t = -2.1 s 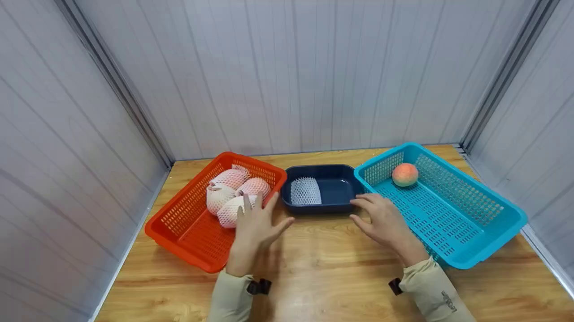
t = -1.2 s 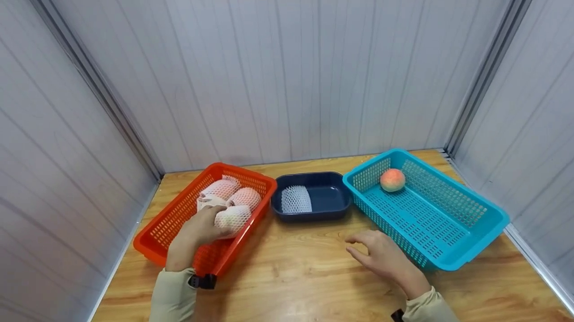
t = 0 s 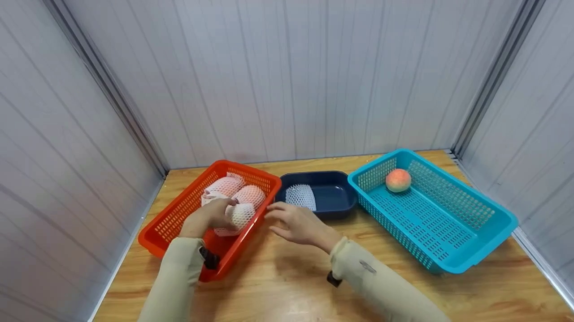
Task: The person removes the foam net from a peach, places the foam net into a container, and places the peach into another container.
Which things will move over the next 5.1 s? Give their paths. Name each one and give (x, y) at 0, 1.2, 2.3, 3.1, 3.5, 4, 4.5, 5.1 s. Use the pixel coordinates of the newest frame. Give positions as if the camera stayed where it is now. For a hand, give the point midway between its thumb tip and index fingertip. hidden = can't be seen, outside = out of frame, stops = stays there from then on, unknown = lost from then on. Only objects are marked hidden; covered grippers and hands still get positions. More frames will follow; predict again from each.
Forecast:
pink and yellow peach: (235, 217) (237, 218) (234, 215) (238, 199) (267, 211) (300, 230) (317, 235) (321, 237)
white foam net: (239, 216) (242, 217) (239, 214) (241, 199) (272, 212) (304, 230) (321, 235) (325, 237)
left hand: (235, 215) (236, 220) (234, 214) (232, 200) (263, 212) (293, 230) (311, 234) (314, 236)
right hand: (265, 223) (248, 221) (255, 225) (321, 237) (339, 239) (345, 242) stops

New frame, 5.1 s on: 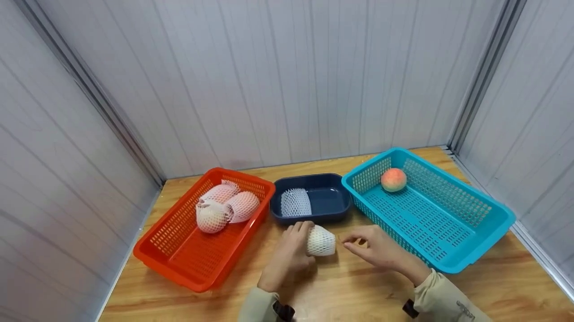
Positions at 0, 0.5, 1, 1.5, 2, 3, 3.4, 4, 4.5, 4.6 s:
left hand: (309, 241) (313, 237) (314, 232) (308, 231) (289, 233) (298, 229) (306, 229) (311, 231) (310, 234) (309, 235)

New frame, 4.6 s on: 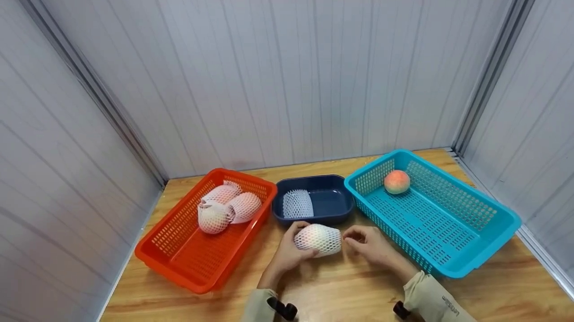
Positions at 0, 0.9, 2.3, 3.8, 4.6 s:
pink and yellow peach: (315, 240) (319, 253) (330, 254) (360, 247) (363, 246)
white foam net: (318, 240) (324, 253) (330, 253) (323, 249) (310, 233)
left hand: (311, 237) (316, 249) (310, 246) (303, 245) (286, 229)
right hand: (341, 237) (331, 254) (327, 256) (352, 247) (357, 246)

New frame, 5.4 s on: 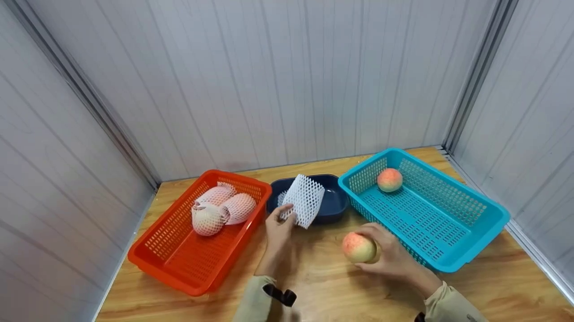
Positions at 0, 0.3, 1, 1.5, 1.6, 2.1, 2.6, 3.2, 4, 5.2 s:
pink and yellow peach: (359, 247) (357, 248) (357, 249) (358, 250) (357, 250) (358, 251) (357, 251) (360, 252) (385, 231) (389, 170)
left hand: (291, 209) (292, 199) (305, 197) (307, 204) (306, 204) (312, 206) (314, 209) (313, 204) (359, 208) (378, 216)
right hand: (352, 246) (350, 247) (351, 249) (351, 250) (351, 250) (351, 251) (349, 252) (353, 251) (379, 230) (384, 165)

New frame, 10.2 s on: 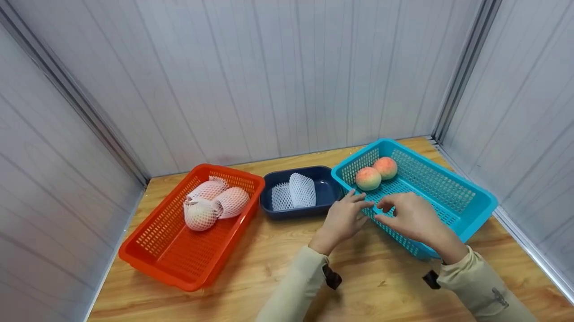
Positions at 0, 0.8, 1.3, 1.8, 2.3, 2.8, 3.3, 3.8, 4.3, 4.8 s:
left hand: (368, 208) (326, 219) (292, 218) (247, 205) (217, 195) (198, 191) (188, 194) (194, 201) (197, 202) (198, 207)
right hand: (372, 213) (363, 239) (338, 260) (297, 234) (245, 228) (223, 235) stops

